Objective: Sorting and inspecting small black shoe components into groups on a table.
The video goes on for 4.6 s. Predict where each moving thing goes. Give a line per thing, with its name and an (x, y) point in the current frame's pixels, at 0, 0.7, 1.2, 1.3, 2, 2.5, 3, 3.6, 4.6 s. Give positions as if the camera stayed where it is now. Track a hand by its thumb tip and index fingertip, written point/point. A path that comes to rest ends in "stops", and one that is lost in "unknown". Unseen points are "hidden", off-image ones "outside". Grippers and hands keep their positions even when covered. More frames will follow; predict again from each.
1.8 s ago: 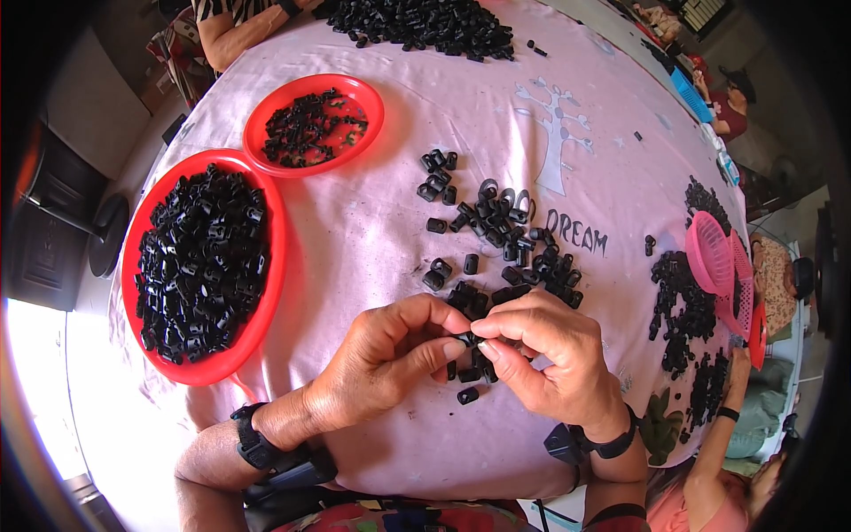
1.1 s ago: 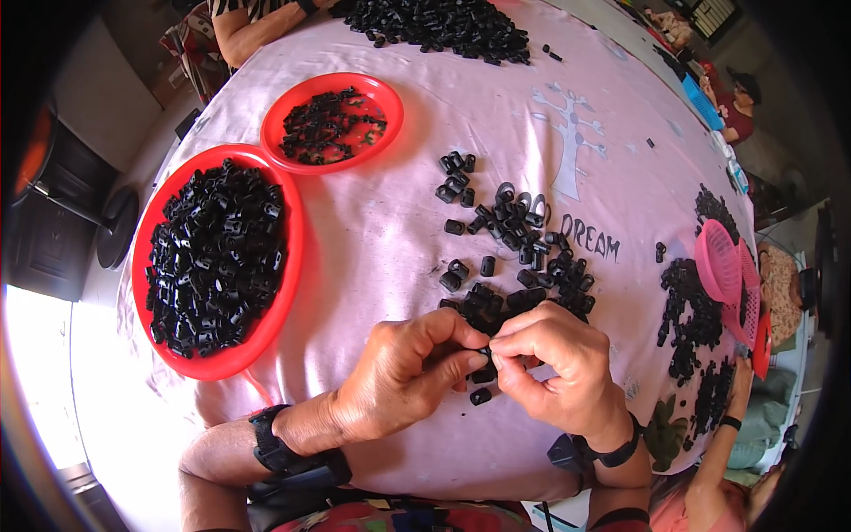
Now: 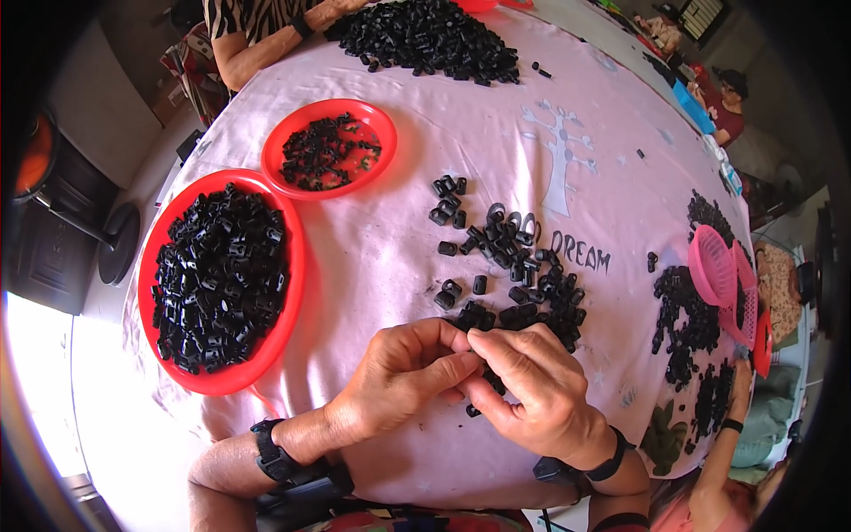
small black shoe component: (475, 351) (484, 359) (481, 351) (453, 330) hidden hidden hidden hidden hidden
bunch of loose black shoe components: (512, 282) (512, 282) (512, 282) (512, 282) (512, 282) (506, 299) (507, 303) (515, 308) (502, 322)
left hand: (473, 356)/(477, 356) (470, 352)/(489, 364) (470, 357)/(483, 362) (446, 337)/(458, 338) (329, 322)/(334, 270) (458, 435)/(486, 362) (441, 429)/(475, 373) (461, 407)/(496, 357) (477, 306)/(497, 260)
right hand: (470, 379)/(478, 331) (483, 367)/(489, 323) (476, 371)/(486, 321) (481, 373)/(498, 321) (549, 323)/(543, 307) (556, 312)/(548, 305) (564, 297)/(556, 279) (576, 299)/(568, 287) (582, 297)/(575, 280)

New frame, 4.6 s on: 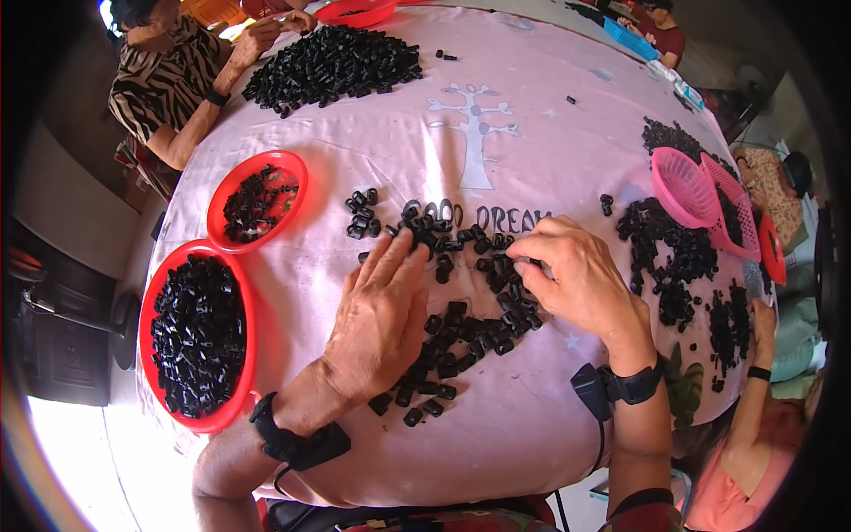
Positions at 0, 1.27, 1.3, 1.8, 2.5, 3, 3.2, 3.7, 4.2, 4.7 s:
bunch of loose black shoe components: (455, 313) (466, 334) (466, 334) (466, 334) (466, 334) (466, 334) (457, 333) (512, 289) (512, 286) (500, 281)
left hand: (415, 304)/(423, 254) (391, 347)/(371, 279) (392, 350)/(371, 282) (371, 349)/(361, 283) (343, 317)/(344, 282) (337, 301)/(344, 287) (355, 341)/(356, 315) (378, 411)/(350, 339) (389, 423)/(363, 344) (382, 423)/(356, 342)
right hand: (529, 265)/(517, 250) (534, 259)/(522, 240) (538, 259)/(526, 240) (552, 253)/(544, 237) (502, 279)/(500, 263) (497, 287)/(494, 271) (436, 356)/(430, 304) (467, 376)/(450, 332) (459, 312)/(450, 281) (383, 276)/(368, 236)

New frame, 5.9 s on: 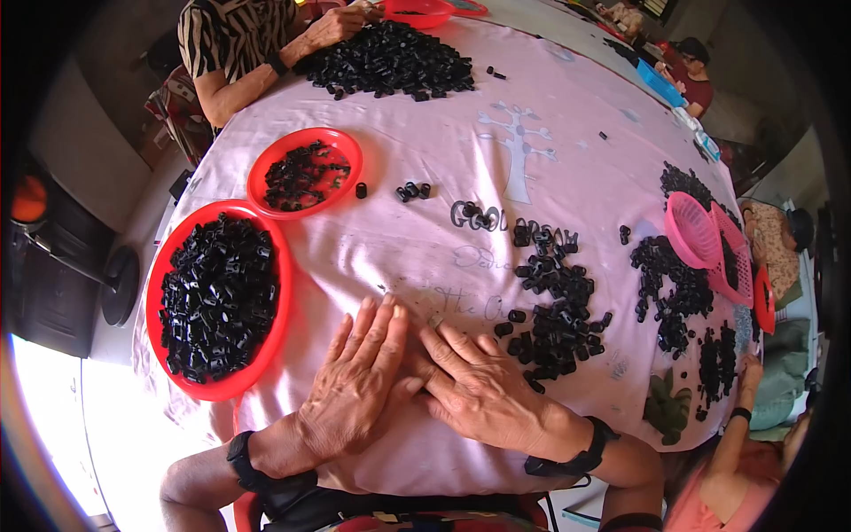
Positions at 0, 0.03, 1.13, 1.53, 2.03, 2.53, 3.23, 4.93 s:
small red plate with black scraps: (304, 173) (304, 173) (304, 173) (304, 173) (304, 173) (304, 173) (304, 173) (619, 191)
bunch of loose black shoe components: (553, 306) (553, 306) (568, 278) (575, 280) (581, 291) (597, 287) (595, 285) (611, 296)
left hand: (418, 386)/(399, 312) (411, 390)/(389, 316) (433, 219)/(410, 177) (543, 282)/(546, 228) (445, 308)/(429, 242) (410, 295)/(400, 239) (453, 350)/(461, 280) (472, 232)/(473, 196)
right hand: (431, 397)/(421, 351) (426, 398)/(415, 353) (550, 325)/(555, 285) (560, 314)/(569, 282) (498, 281)/(508, 236) (516, 332)/(530, 276) (549, 277)/(557, 235) (614, 230)/(613, 223)

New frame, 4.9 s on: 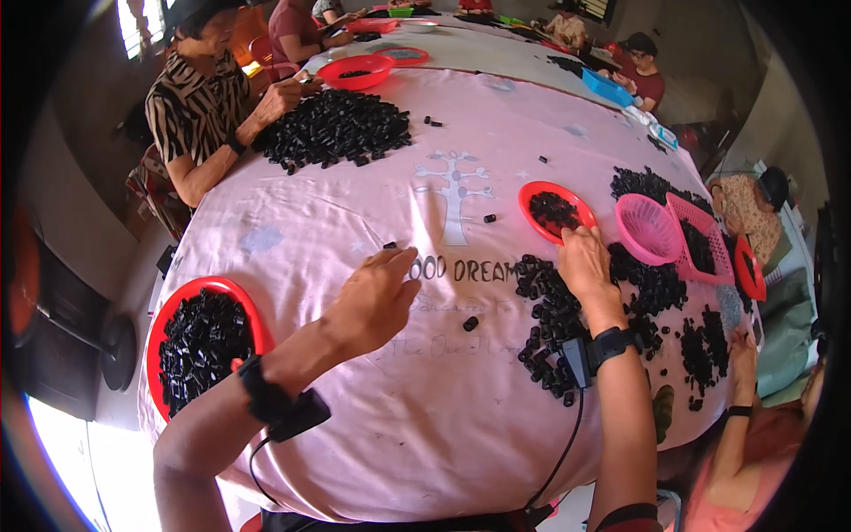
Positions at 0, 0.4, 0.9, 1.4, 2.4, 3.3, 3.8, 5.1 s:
large red bowl full of black parts: (206, 348) (206, 348) (206, 348) (206, 348) (206, 348) (206, 348) (206, 348) (228, 347)
bunch of loose black shoe components: (553, 326) (553, 326) (596, 313) (599, 306) (595, 313) (597, 314) (610, 313) (610, 313)
left hand: (414, 282)/(413, 249) (451, 304)/(447, 255) (459, 287)/(424, 221) (538, 303)/(511, 246) (522, 296)/(528, 278) (559, 302)/(563, 285) (454, 244)/(450, 235) (169, 375)/(175, 380)
right hand: (567, 251)/(565, 243) (485, 376)/(495, 323) (521, 401)/(540, 348) (523, 433)/(543, 376) (510, 448)/(530, 393) (500, 444)/(520, 389) (540, 425)/(549, 392) (469, 504)/(458, 485)

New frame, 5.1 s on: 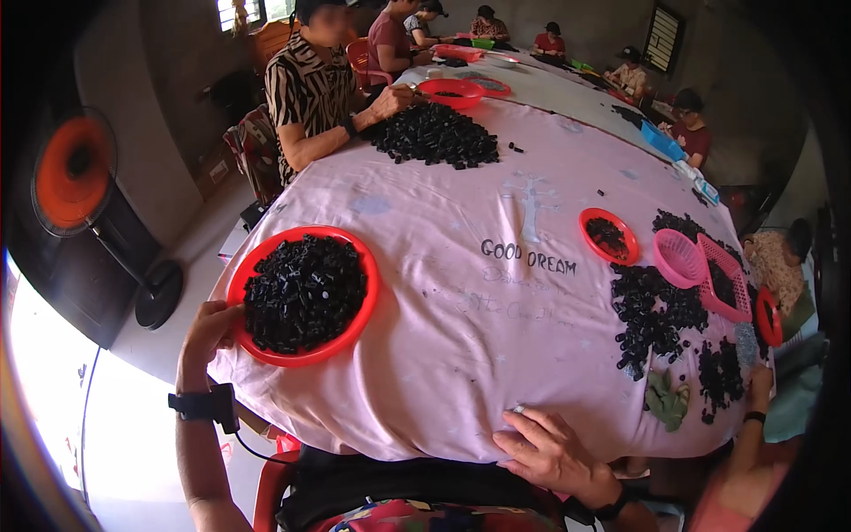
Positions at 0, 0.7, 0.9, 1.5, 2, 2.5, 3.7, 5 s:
large red bowl full of black parts: (304, 295) (399, 291) (448, 292) (497, 253) (502, 221) (518, 215) (524, 213) (524, 213)
pink printed tablecloth: (476, 294) (476, 294) (476, 294) (476, 294) (476, 294) (476, 294) (476, 294) (413, 307)
left hand: (240, 305)/(241, 313) (312, 297)/(327, 298) (370, 284)/(381, 286) (436, 247)/(442, 248) (450, 216)/(453, 220) (476, 205)/(477, 217) (472, 223)/(468, 198) (238, 222)/(260, 219)
right hand: (506, 463)/(502, 438) (484, 315)/(474, 338) (518, 307)/(510, 327) (561, 268)/(550, 275) (581, 265)/(588, 261) (592, 269)/(598, 264) (592, 311)/(600, 310) (505, 367)/(515, 329)

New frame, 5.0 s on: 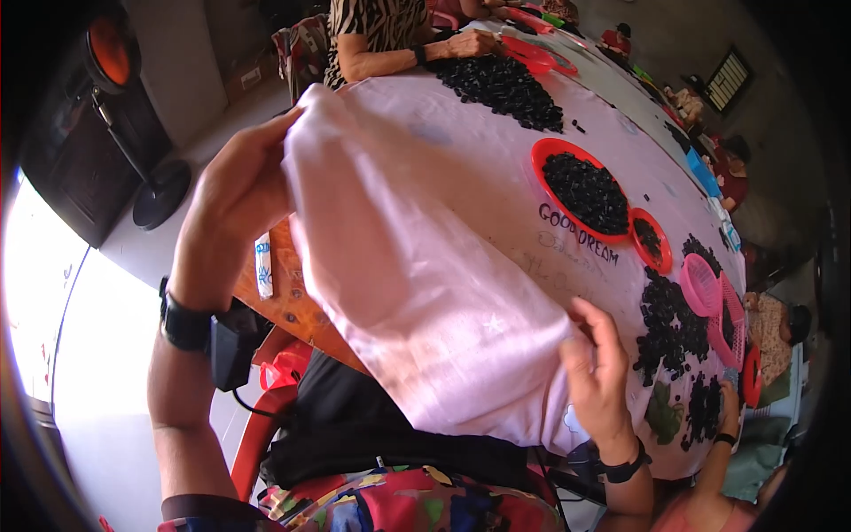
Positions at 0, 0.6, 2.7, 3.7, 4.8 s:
pink printed tablecloth: (485, 253) (497, 213) (392, 245) (490, 260) (528, 258)
left hand: (297, 109)/(327, 112) (359, 104)/(386, 110) (172, 150)/(194, 137) (192, 227)/(197, 239) (597, 406)/(614, 381)
right hand: (561, 341)/(573, 305) (651, 245)/(642, 202) (486, 315)/(478, 285) (436, 357)/(430, 304) (471, 343)/(468, 303)

